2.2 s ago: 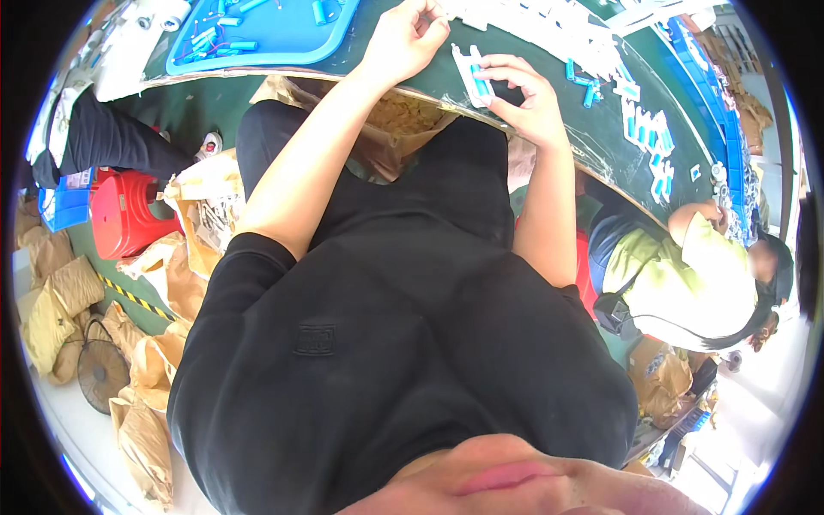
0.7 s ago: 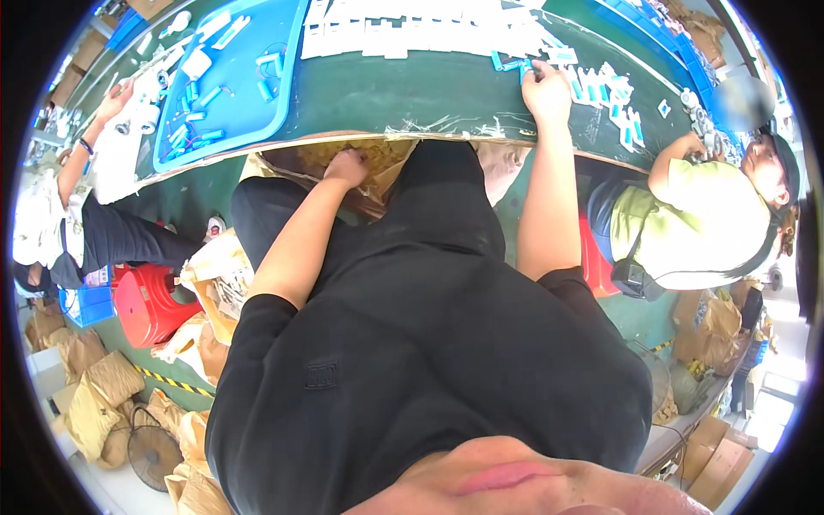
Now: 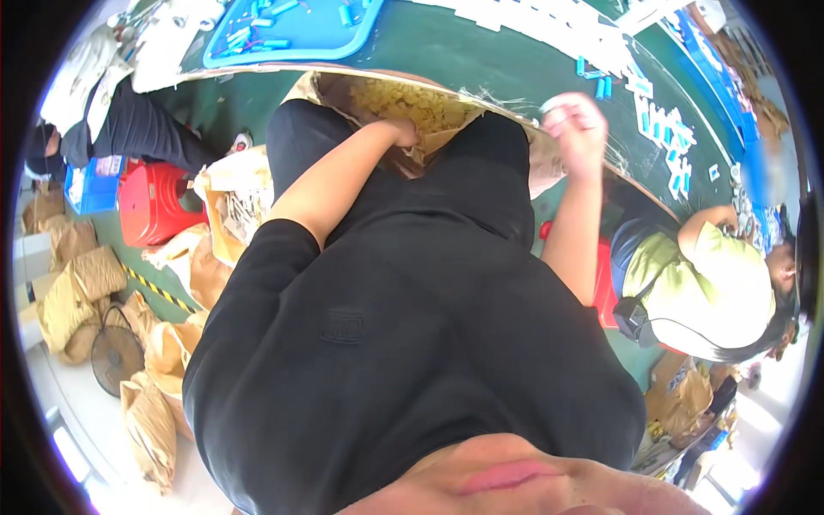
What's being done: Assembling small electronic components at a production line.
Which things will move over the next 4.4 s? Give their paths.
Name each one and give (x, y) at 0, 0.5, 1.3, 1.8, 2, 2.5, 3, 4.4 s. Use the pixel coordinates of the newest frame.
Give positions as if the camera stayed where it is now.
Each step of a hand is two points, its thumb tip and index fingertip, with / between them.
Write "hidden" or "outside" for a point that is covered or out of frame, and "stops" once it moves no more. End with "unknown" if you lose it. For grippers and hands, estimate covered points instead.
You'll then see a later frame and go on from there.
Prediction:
blue battery with wires: (600, 88) (600, 88) (600, 88) (599, 96) (607, 100) (611, 95) (587, 99) (591, 100)
white notched plastic holder: hidden hidden hidden (492, 17) (504, 17) (518, 50) (523, 86) outside
left hand: (421, 140)/(410, 139) (421, 147)/(414, 142) (500, 153)/(507, 157) (487, 16)/outside (512, 16)/(522, 4) (518, 60)/(523, 52) (509, 98)/(530, 74) outside
right hand: (546, 115)/(545, 107) (488, 130)/(485, 126) (619, 103)/(627, 95) (592, 96)/(602, 84) (603, 97)/(609, 84) (600, 98)/(608, 87) (581, 102)/(584, 90) (582, 103)/(584, 97)

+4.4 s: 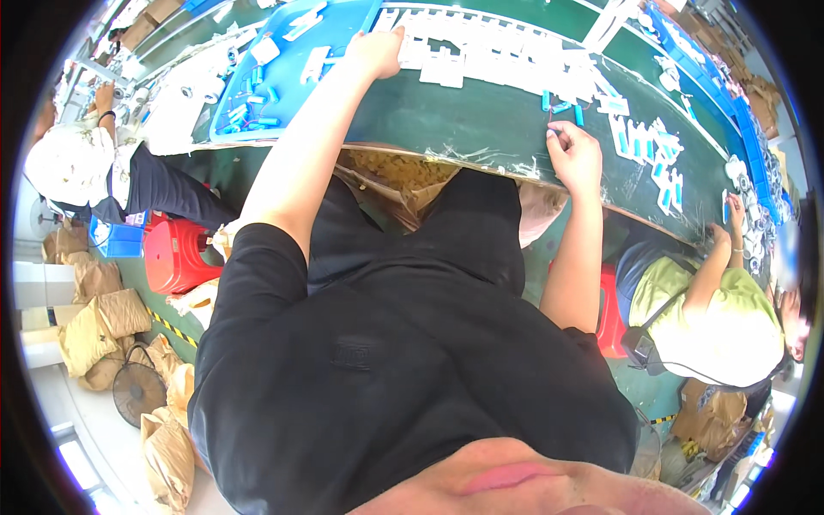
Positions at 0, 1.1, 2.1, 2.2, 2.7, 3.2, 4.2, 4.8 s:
blue battery with wires: (558, 133) (552, 141) (553, 145) (552, 144) (580, 141) (483, 129) (493, 150) (616, 152)
white notched plastic holder: hidden (480, 136) (475, 131) (475, 131) (475, 131) (475, 131) (494, 146) (616, 145)
small pale adhesive pad: hidden hidden (483, 108) (471, 93) (434, 86) hidden hidden hidden
left hand: (388, 58)/(402, 25) (465, 142)/(470, 139) (472, 108)/(472, 101) (458, 97)/(459, 94) (427, 81)/(427, 84) (404, 86)/(403, 92) (404, 81)/(412, 80) (406, 82)/(413, 80)
right hand: (552, 137)/(553, 130) (553, 147)/(548, 128) (553, 156)/(547, 129) (553, 156)/(546, 130) (587, 155)/(584, 128) (496, 146)/(487, 124) (498, 171)/(501, 149) (612, 163)/(618, 148)

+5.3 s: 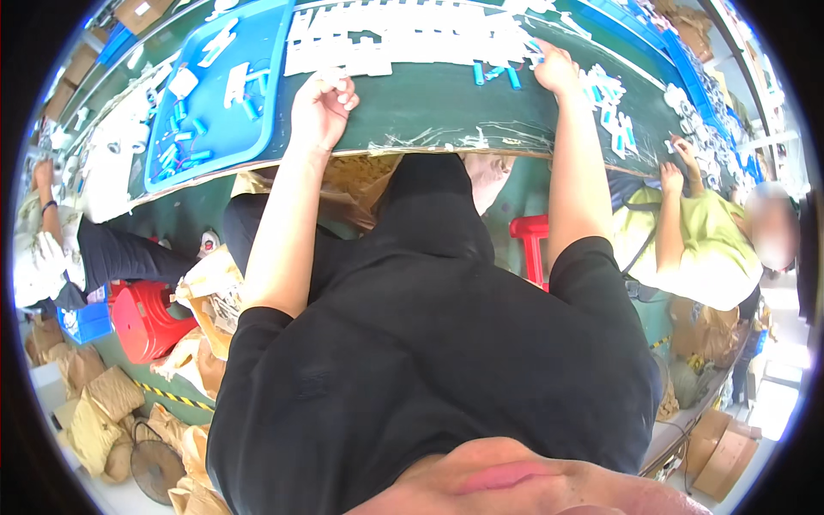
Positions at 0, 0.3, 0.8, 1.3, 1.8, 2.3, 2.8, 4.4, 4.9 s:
white plastic holder with blue battery: (534, 50) (556, 49) (566, 54) stops
small pale adhesive pad: hidden hidden hidden (361, 78) (369, 81) hidden hidden (344, 70) (352, 70)
left hand: (335, 80)/(341, 77) (332, 80)/(338, 78) (346, 85)/(353, 83) (349, 86)/(355, 84) (360, 86)/(365, 80) (361, 81)/(365, 82) (343, 76)/(349, 75) (331, 78)/(337, 75) (343, 80)/(350, 79)
right hand: (546, 67)/(541, 44) (554, 71)/(557, 60) (527, 53)/(527, 41) (527, 61)/(519, 49) (531, 61)/(525, 50) (517, 27)/(514, 16) (478, 12)/(472, 4) outside outside

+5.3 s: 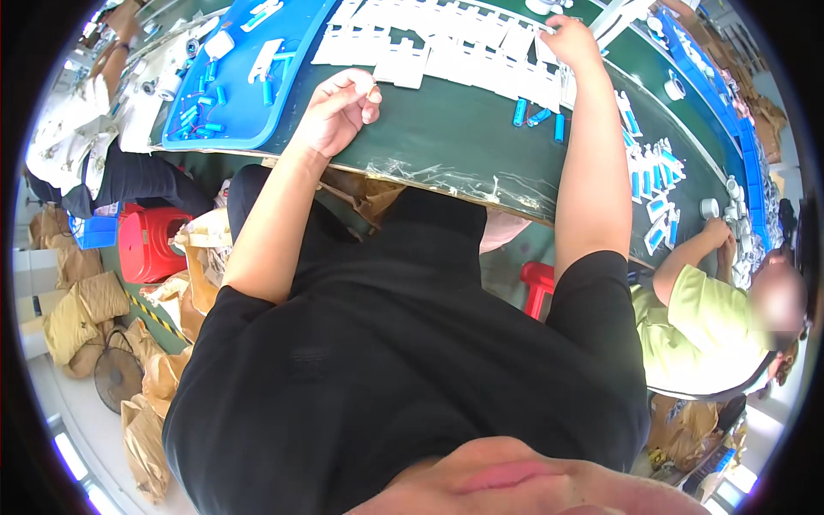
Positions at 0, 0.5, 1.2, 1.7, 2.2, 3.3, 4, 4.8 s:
small pale adhesive pad: (375, 94) (369, 95) (375, 94) (384, 96) (382, 90) (426, 134) stops
white notched plastic holder: (264, 61) (264, 61) (264, 61) (264, 61) (264, 61) (264, 61) (272, 49) (376, 102)
left hand: (359, 86)/(368, 86) (359, 87)/(370, 86) (360, 88)/(371, 86) (369, 91)/(376, 89) (366, 88)/(374, 86) (340, 212)/(353, 204) (267, 61)/(248, 47) (342, 87)/(356, 81)
right hand: (541, 33)/(549, 21) (580, 41)/(580, 34) (587, 49)/(594, 40) (566, 41)/(565, 36) (553, 48)/(551, 32) (570, 46)/(587, 53) (537, 24)/(547, 25) (385, 80)/(365, 60)

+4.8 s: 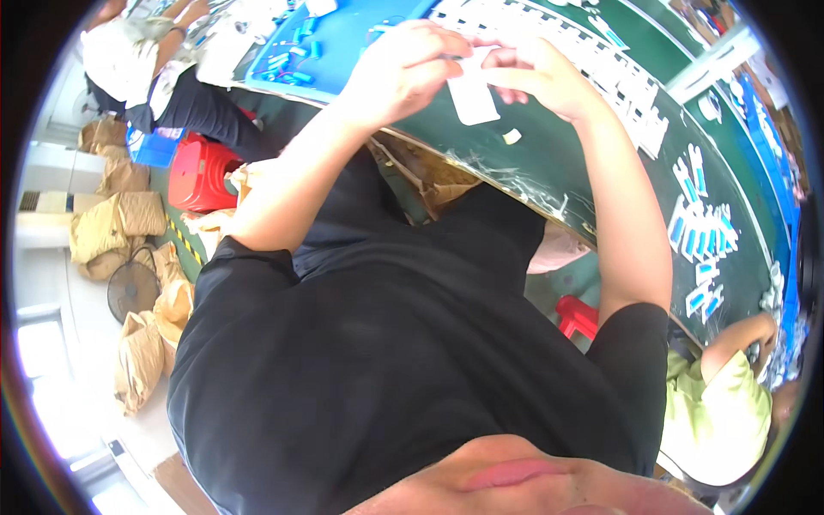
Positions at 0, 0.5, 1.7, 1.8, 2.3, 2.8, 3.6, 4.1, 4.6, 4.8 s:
white round housing with circuit board: (321, 5) hidden outside outside (326, 163) (351, 290) (332, 290) (316, 277) (356, 289) (367, 288)
white notched plastic holder: hidden hidden outside (407, 38) (416, 112) (430, 280) (415, 274) (485, 252) (423, 268) (423, 249)
left hand: (444, 70)/(460, 67) (352, 17)/outside outside outside (280, 178)/(374, 100) (404, 251)/(409, 268) (380, 242)/(382, 270) (332, 210)/(344, 241) (418, 264)/(432, 234) (424, 271)/(438, 258)
right hand: (485, 74)/(468, 52) (485, 92)/(474, 71) (495, 57)/(502, 20) (496, 53)/(511, 0) (464, 93)/(463, 129) (417, 223)/(419, 248) (392, 242)/(406, 252) (508, 213)/(498, 217) (485, 177)/(453, 202) (481, 171)/(452, 190)

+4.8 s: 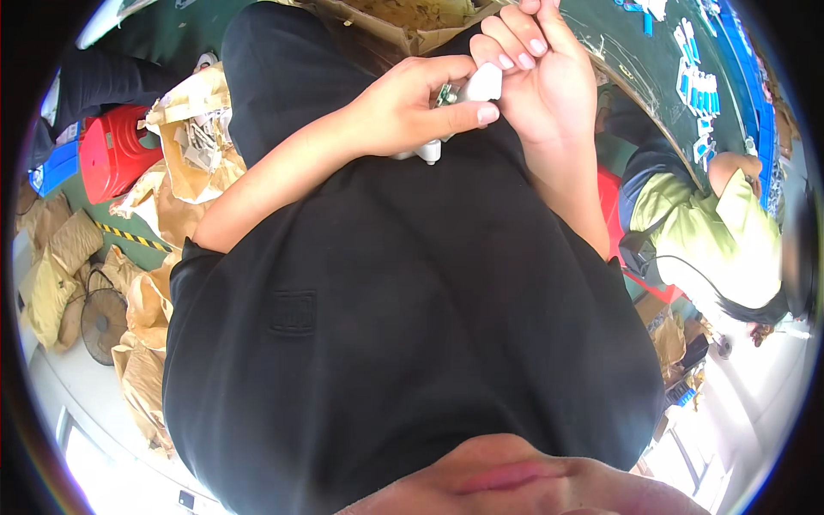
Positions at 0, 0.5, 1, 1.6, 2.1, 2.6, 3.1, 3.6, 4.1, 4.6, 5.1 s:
white round housing with circuit board: (420, 151) (417, 143) (393, 126) (392, 130) (379, 121) (368, 118) (351, 119) (380, 133) (389, 140) (393, 151) (401, 143)
white notched plastic holder: (482, 86) (443, 68) (387, 55) (414, 49) (398, 45) (362, 38) (354, 31) (382, 13) (400, 27) (421, 48) (440, 58)
blue battery with wires: hidden (445, 82) (579, 76) (558, 31) hidden hidden hidden hidden hidden hidden hidden
blue battery with wires: hidden hidden hidden hidden hidden outside outside (392, 14) (410, 40) (429, 63) (447, 68)
left hand: (484, 114)/(484, 99) (446, 61)/(459, 93) (370, 27)/(421, 56) (412, 65)/(423, 38) (400, 77)/(404, 35) (382, 70)/(368, 37) (359, 58)/(366, 34) (393, 52)/(407, 31) (402, 62)/(424, 45) (430, 80)/(443, 67) (436, 87)/(436, 50)
right hand: outside/(535, 10) (563, 12)/(553, 33) (666, 56)/(650, 69) outside unknown

